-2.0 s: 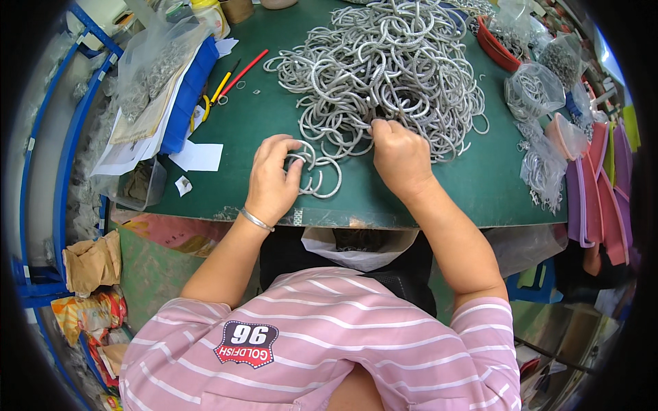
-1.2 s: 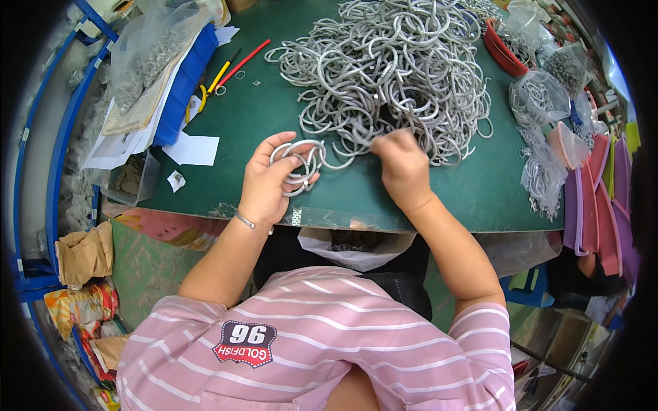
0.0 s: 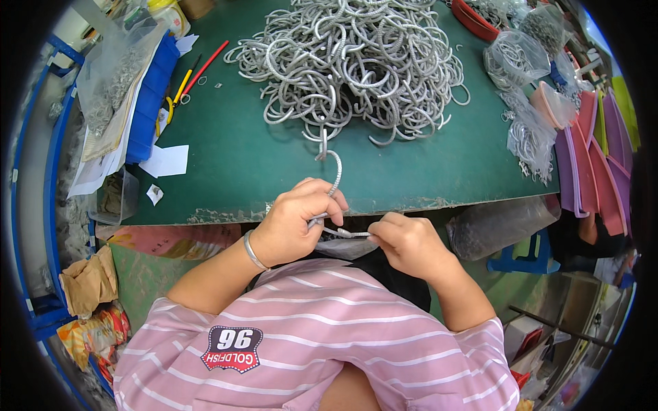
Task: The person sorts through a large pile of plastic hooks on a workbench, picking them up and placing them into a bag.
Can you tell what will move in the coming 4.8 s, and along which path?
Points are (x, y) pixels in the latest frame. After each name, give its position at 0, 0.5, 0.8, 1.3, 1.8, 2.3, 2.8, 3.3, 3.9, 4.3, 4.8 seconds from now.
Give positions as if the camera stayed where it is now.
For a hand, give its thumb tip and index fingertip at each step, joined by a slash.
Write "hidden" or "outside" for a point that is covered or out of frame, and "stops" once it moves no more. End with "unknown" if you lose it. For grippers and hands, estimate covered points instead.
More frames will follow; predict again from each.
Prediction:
bunch of grey hooks: (327, 200) (297, 166) (303, 180) (297, 218) (338, 242) hidden hidden hidden hidden hidden hidden
grey C-shaped hook: (383, 139) (382, 139) (455, 122) (349, 235) hidden hidden hidden hidden hidden hidden hidden
small bunch of grey hooks: hidden hidden hidden (315, 150) (307, 151) (307, 129) (311, 138) (289, 153) (408, 194) hidden hidden
grey C-shaped hook: hidden hidden hidden hidden hidden hidden hidden (296, 160) (340, 177) (340, 177) (336, 183)
few linked grey hooks: hidden hidden hidden hidden hidden hidden hidden hidden (294, 159) (293, 164) (288, 143)
left hand: (315, 216)/(333, 220) (291, 160)/(299, 163) (294, 166)/(301, 159) (303, 192)/(310, 186) (338, 230)/(345, 226) (317, 188)/(326, 187) (331, 248)/(334, 244) (282, 124)/(279, 105) (274, 105)/(263, 107) (294, 192)/(289, 160) (277, 144)/(282, 128)
right hand: (376, 239)/(376, 232) (387, 136)/(390, 140) (443, 146)/(439, 143) (366, 238)/(369, 235) (336, 167)/(323, 151) (313, 142)/(318, 136) (334, 136)/(344, 141) (311, 147)/(314, 137) (400, 177)/(402, 173) (369, 235)/(362, 226) (351, 169)/(350, 164)

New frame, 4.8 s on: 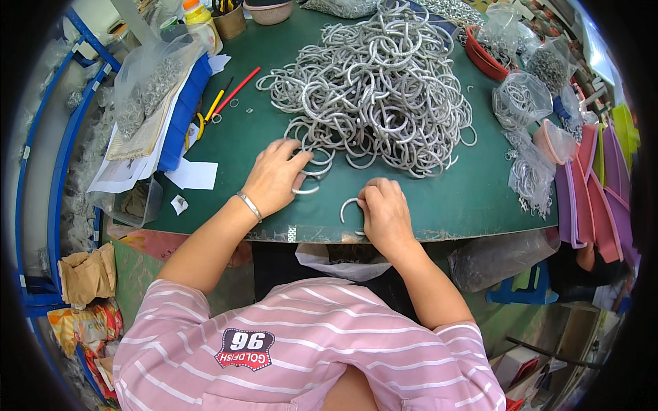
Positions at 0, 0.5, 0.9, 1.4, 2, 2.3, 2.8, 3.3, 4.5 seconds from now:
few linked grey hooks: (311, 173) (294, 145) (295, 150) (290, 152) (308, 167) (280, 114) (287, 126) (277, 149) (285, 172)
bunch of grey hooks: hidden hidden hidden hidden (481, 78) (499, 124) (481, 137) (461, 152) (470, 122)
left hand: (301, 173)/(307, 158) (298, 129)/(286, 130) (306, 126)/(302, 126) (299, 124)/(300, 122) (316, 159)/(303, 149) (292, 111)/(283, 113) (283, 116)/(288, 112) (287, 145)/(285, 142) (287, 164)/(285, 154)
right hand: (366, 201)/(365, 197) (376, 262)/(374, 257) (432, 86)/(436, 81) (450, 92)/(443, 94) (489, 94)/(481, 93) (510, 127)/(500, 125) (461, 128)/(451, 107) (464, 146)/(461, 140) (457, 99)/(455, 102)

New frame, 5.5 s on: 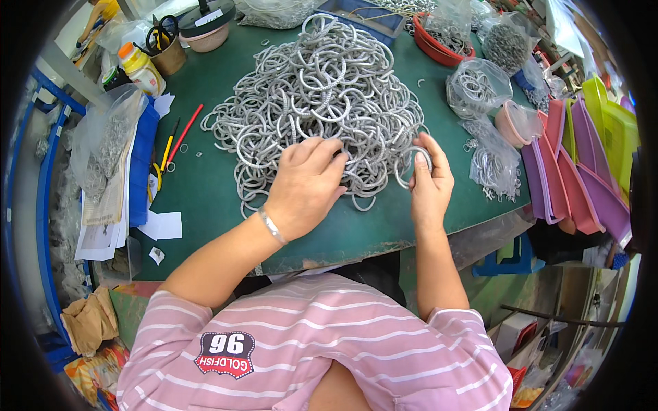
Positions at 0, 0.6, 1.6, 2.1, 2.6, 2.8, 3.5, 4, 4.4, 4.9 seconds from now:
grey C-shaped hooks: hidden (321, 28) (338, 153) (338, 162) (339, 170) (336, 173) (325, 183) (290, 203) (298, 200) (291, 220)
bunch of grey hooks: (413, 166) (397, 185) (425, 181) (437, 165) (423, 188) (416, 198) (390, 234) (349, 240) (402, 223) (373, 255)
left hand: (335, 187)/(345, 161) (306, 29)/(299, 29) (341, 152)/(342, 139) (335, 138)/(331, 133) (341, 161)/(335, 161) (325, 163)/(325, 152) (322, 186)/(322, 184) (305, 173)/(300, 173) (310, 171)/(311, 170) (295, 205)/(302, 198)
right hand: (413, 152)/(410, 146) (396, 180)/(399, 168) (435, 169)/(432, 167) (432, 154)/(435, 152) (394, 164)/(395, 159) (413, 168)/(409, 165) (387, 223)/(379, 219) (351, 227)/(357, 226) (403, 204)/(395, 200) (363, 241)/(359, 233)

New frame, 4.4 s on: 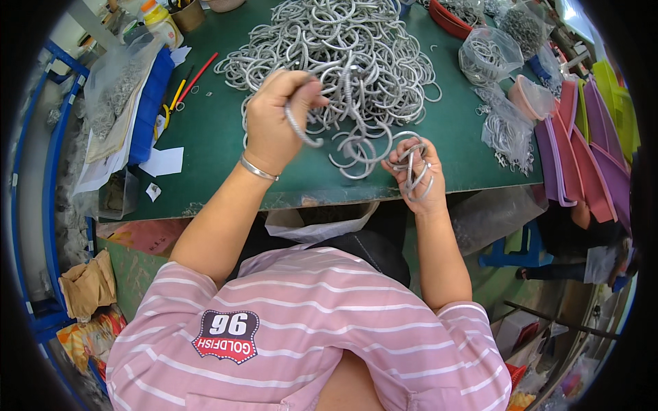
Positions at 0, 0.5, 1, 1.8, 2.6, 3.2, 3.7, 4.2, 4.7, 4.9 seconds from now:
grey C-shaped hooks: (301, 121) (292, 144) (284, 239) hidden hidden hidden hidden hidden hidden hidden
bunch of grey hooks: (411, 167) (378, 200) (341, 234) hidden hidden hidden hidden hidden hidden hidden
grey C-shaped hook: hidden hidden hidden hidden (331, 197) (329, 196) (319, 188) (306, 217) hidden hidden
grey C-shaped hook: hidden hidden hidden hidden (349, 148) (369, 161) (352, 173) (333, 227) hidden hidden
grey C-shaped hook: hidden hidden hidden hidden hidden hidden hidden (316, 177) (319, 169) (328, 168)
left hand: (316, 92)/(317, 92) (299, 132)/(305, 120) (291, 228)/(301, 230) (298, 247)/(292, 246) (316, 148)/(312, 145) (317, 182)/(315, 173) (305, 179)/(308, 161) (286, 207)/(293, 199) (314, 188)/(313, 177) (327, 185)/(317, 181)
right hand: (412, 146)/(404, 142) (368, 182)/(364, 176) (336, 227)/(330, 221) (342, 230)/(346, 223) (361, 152)/(357, 144) (388, 159)/(386, 159) (356, 186)/(362, 165) (342, 228)/(350, 219) (349, 201)/(350, 192) (354, 201)/(359, 193)

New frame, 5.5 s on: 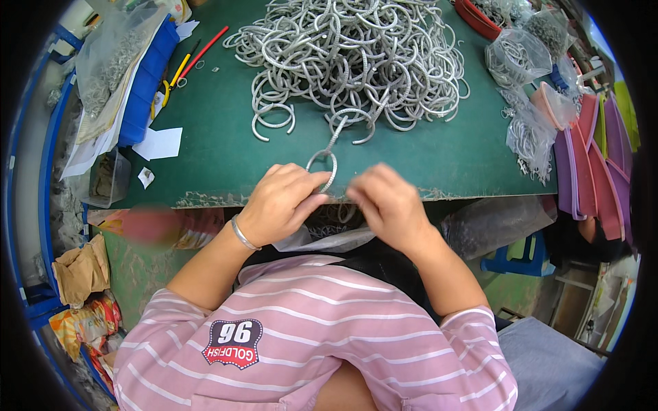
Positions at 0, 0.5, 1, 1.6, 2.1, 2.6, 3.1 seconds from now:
grey C-shaped hook: (323, 171) (344, 161) (335, 169) hidden hidden hidden hidden
few linked grey hooks: hidden (411, 89) (399, 125) (367, 159) hidden hidden hidden
pair of grey hooks: (272, 120) (272, 120) (272, 120) (272, 120) (283, 118) (290, 130) (249, 69)
left hand: (320, 201)/(323, 188) (317, 182)/(324, 177) (315, 189)/(318, 182) (308, 237)/(315, 228) (278, 135)/(268, 107) (285, 129)/(275, 116) (254, 63)/(251, 80)
right hand: (358, 190)/(357, 182) (428, 71)/(433, 70) (410, 130)/(414, 128) (375, 183)/(374, 171) (366, 227)/(359, 223) (346, 145)/(354, 124) (333, 98)/(345, 101)

